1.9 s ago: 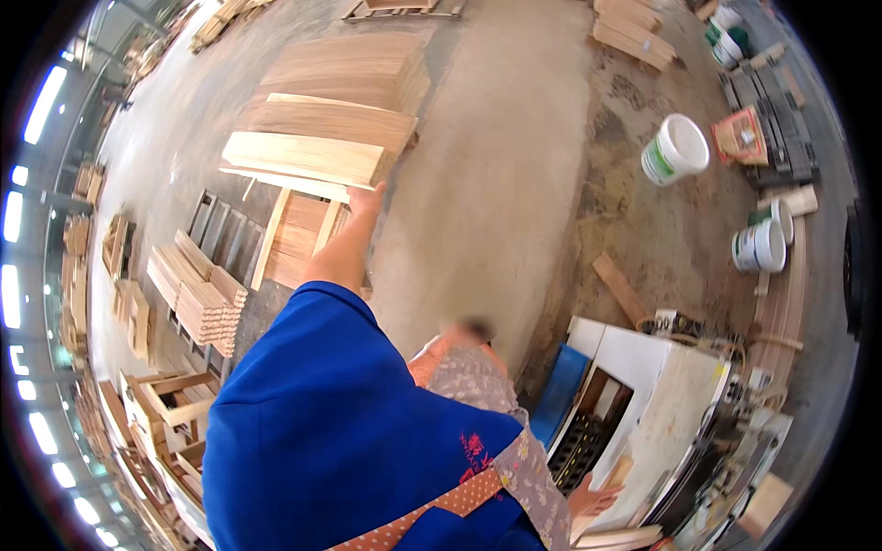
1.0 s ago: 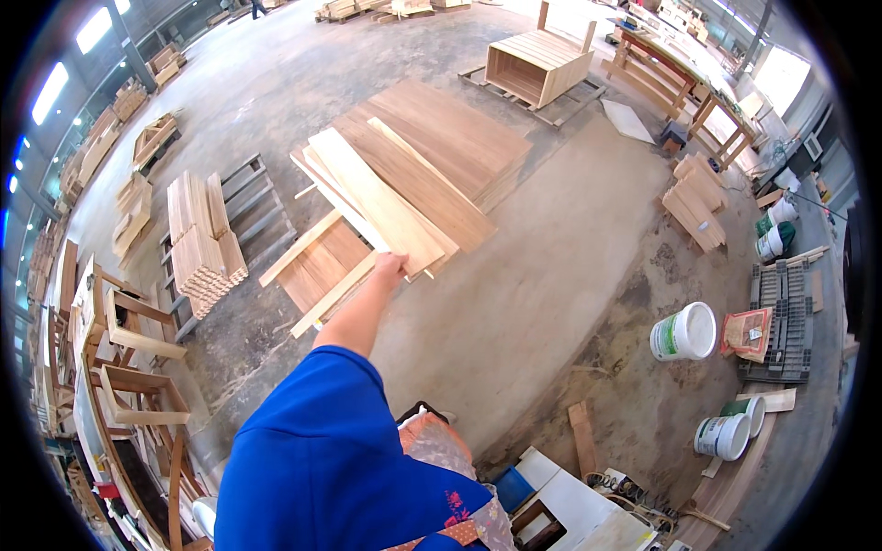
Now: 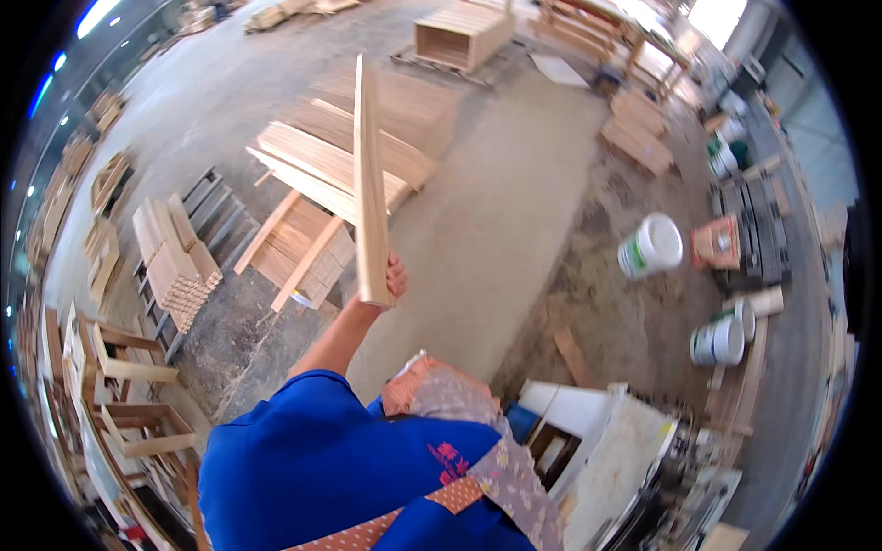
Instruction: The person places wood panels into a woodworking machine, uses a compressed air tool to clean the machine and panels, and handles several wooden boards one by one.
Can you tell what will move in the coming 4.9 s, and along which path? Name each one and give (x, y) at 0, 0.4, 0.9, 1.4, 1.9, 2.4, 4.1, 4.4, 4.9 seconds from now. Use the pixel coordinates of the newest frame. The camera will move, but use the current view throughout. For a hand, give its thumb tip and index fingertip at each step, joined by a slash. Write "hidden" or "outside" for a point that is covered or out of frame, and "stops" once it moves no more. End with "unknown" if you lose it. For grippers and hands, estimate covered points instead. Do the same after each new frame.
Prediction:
pale wide wooden board: (368, 186) (549, 234) (606, 388) (546, 490) (579, 496) (588, 485) (584, 490) stops
short narrow wooden strip: outside outside outside outside outside outside outside outside (619, 535)
left hand: (381, 249)/(389, 263) (476, 326)/(462, 349) (479, 399)/(461, 395) (488, 406)/(469, 392) (546, 464)/(529, 448) (557, 456)/(541, 442) (604, 511)/(633, 500) stops
right hand: (542, 490)/(580, 489) (522, 518)/(563, 528) (557, 513)/(577, 526) (570, 530)/(571, 517) (582, 514)/(579, 504) (596, 494)/(584, 488) outside outside (603, 528)/(611, 536)

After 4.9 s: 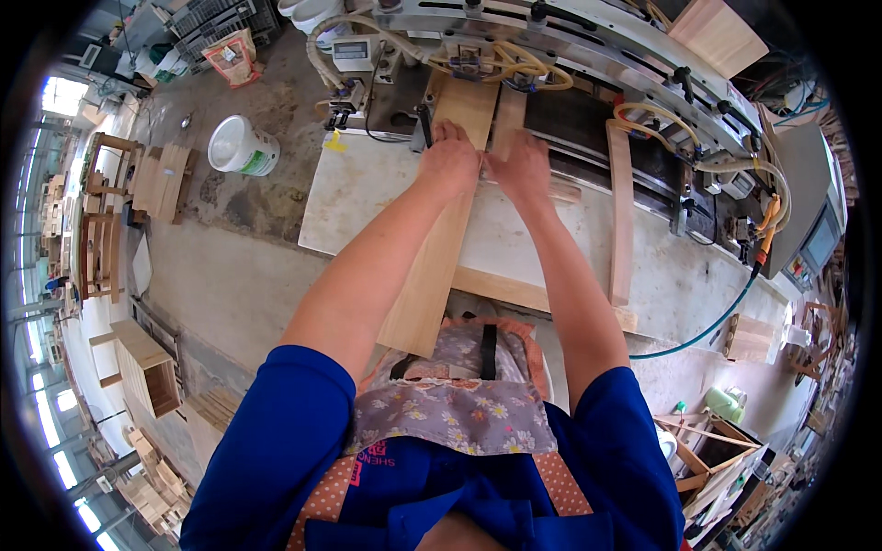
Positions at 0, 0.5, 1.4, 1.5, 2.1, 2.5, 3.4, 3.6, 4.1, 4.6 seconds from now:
pale wide wooden board: (444, 220) (449, 222) (439, 213) (432, 211) (430, 234) (440, 216) (445, 211) (446, 212) (447, 204) (447, 204)
wide wooden board with brown grain: (242, 470) (242, 470) (242, 470) (242, 470) (242, 470) (242, 470) (242, 470) (242, 473) (249, 467) (225, 475)
left hand: (477, 158)/(453, 125) (463, 160)/(451, 127) (433, 155)/(434, 163) (368, 139)/(380, 148) (334, 180)/(343, 182) (331, 371)/(335, 368) (269, 422)/(267, 430) (253, 414)/(243, 422) (255, 414)/(246, 416) (218, 431)/(214, 426)
right hand: (500, 160)/(516, 138) (498, 154)/(508, 119) (460, 194)/(458, 198) (460, 195)/(457, 199) (456, 184)/(456, 190) (463, 168)/(461, 175) (460, 215)/(475, 192) (473, 223)/(491, 203) (513, 265)/(527, 259) (448, 298)/(459, 293)

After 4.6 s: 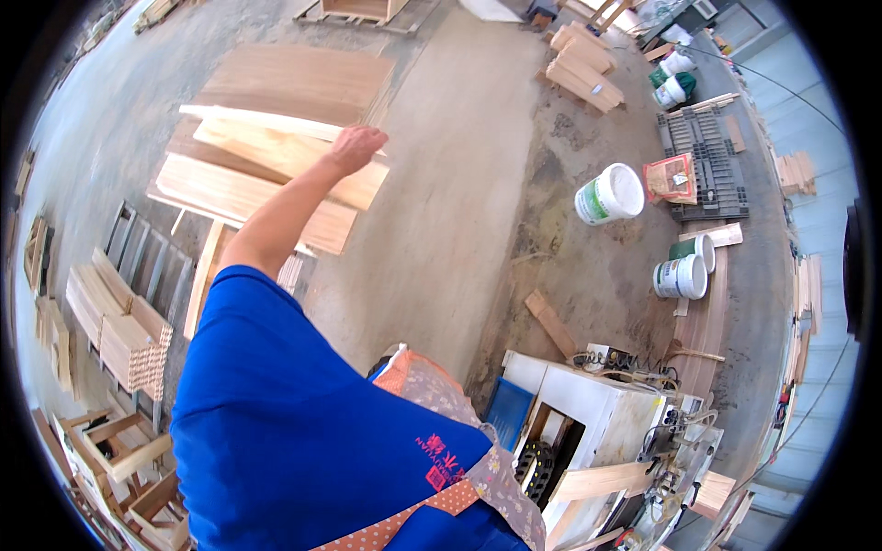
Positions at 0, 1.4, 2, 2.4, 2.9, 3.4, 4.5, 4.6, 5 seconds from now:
wide wooden board with brown grain: (283, 127) (671, 412) outside outside outside outside outside outside (512, 543)
right hand: (533, 463)/(531, 465) (597, 441)/(628, 412) outside outside outside outside outside outside outside

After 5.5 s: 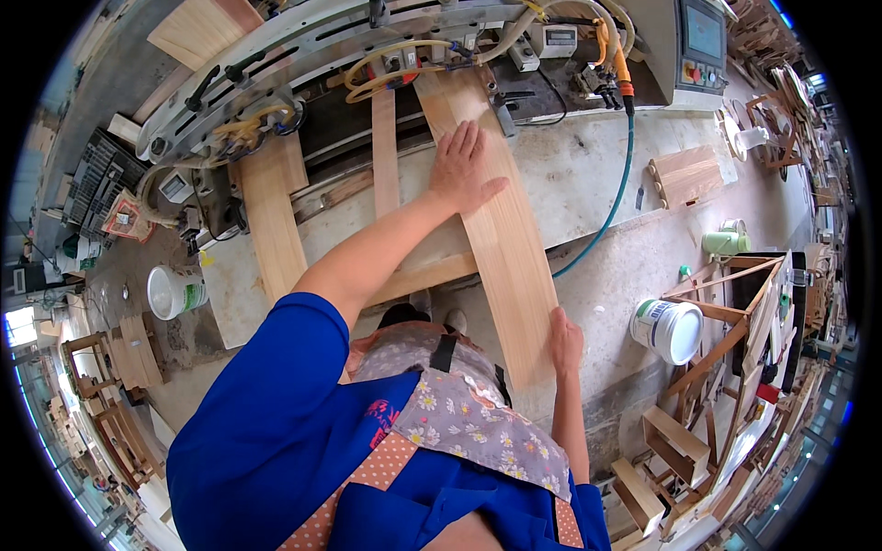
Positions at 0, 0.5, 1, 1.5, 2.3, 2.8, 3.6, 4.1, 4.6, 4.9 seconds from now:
wide wooden board with brown grain: (500, 227) (490, 202) (489, 199) (488, 186) (485, 188) (484, 187) (488, 189) (488, 188) (493, 182) (499, 206)
long narrow wooden strip: (386, 165) (386, 165) (386, 165) (386, 165) (392, 171) (422, 148) (418, 127) stops
left hand: (503, 181)/(479, 131) (482, 130)/(461, 88) (481, 125)/(460, 85) (480, 124)/(461, 85) (404, 168)/(394, 140) (433, 139)/(409, 107) (426, 178)/(418, 121) (434, 177)/(404, 138) (472, 181)/(470, 205) (469, 184)/(465, 207)
right hand: (559, 310)/(551, 322) (546, 259)/(539, 278) (547, 256)/(539, 273) (477, 225)/(508, 186) (465, 215)/(494, 172) (465, 213)/(492, 171) (466, 215)/(494, 173) (467, 214)/(495, 171) (468, 218)/(496, 174) (529, 179)/(549, 166)

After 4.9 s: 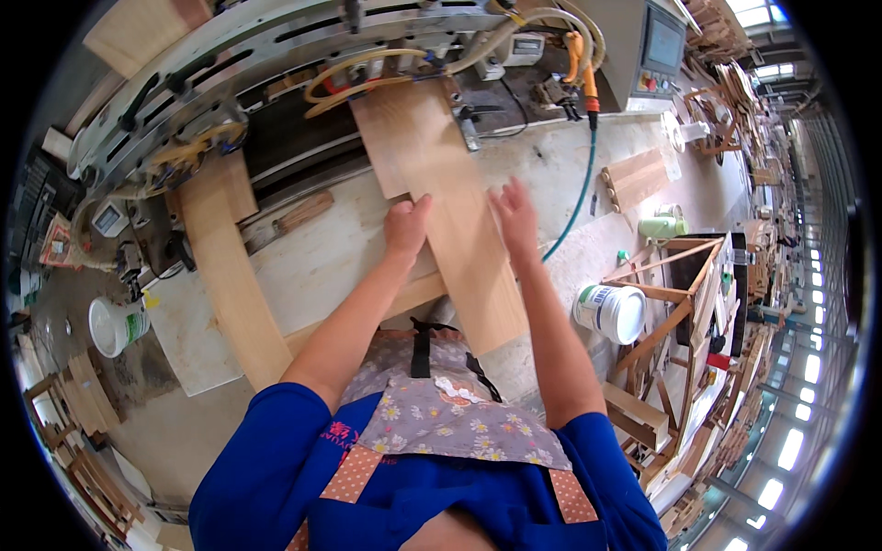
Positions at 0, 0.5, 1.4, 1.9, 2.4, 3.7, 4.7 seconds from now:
left hand: (427, 199)/(422, 221) (413, 198)/(411, 219) (372, 265)/(350, 244) (367, 279)/(345, 254) (364, 282)/(341, 254) (301, 263)/(286, 242) (315, 273)/(297, 252)
right hand: (492, 194)/(508, 178) (563, 107)/(558, 109) (652, 103)/(654, 107) (632, 71)/(646, 79) (612, 87)/(622, 84) (498, 228)/(511, 200) (502, 197)/(530, 180)

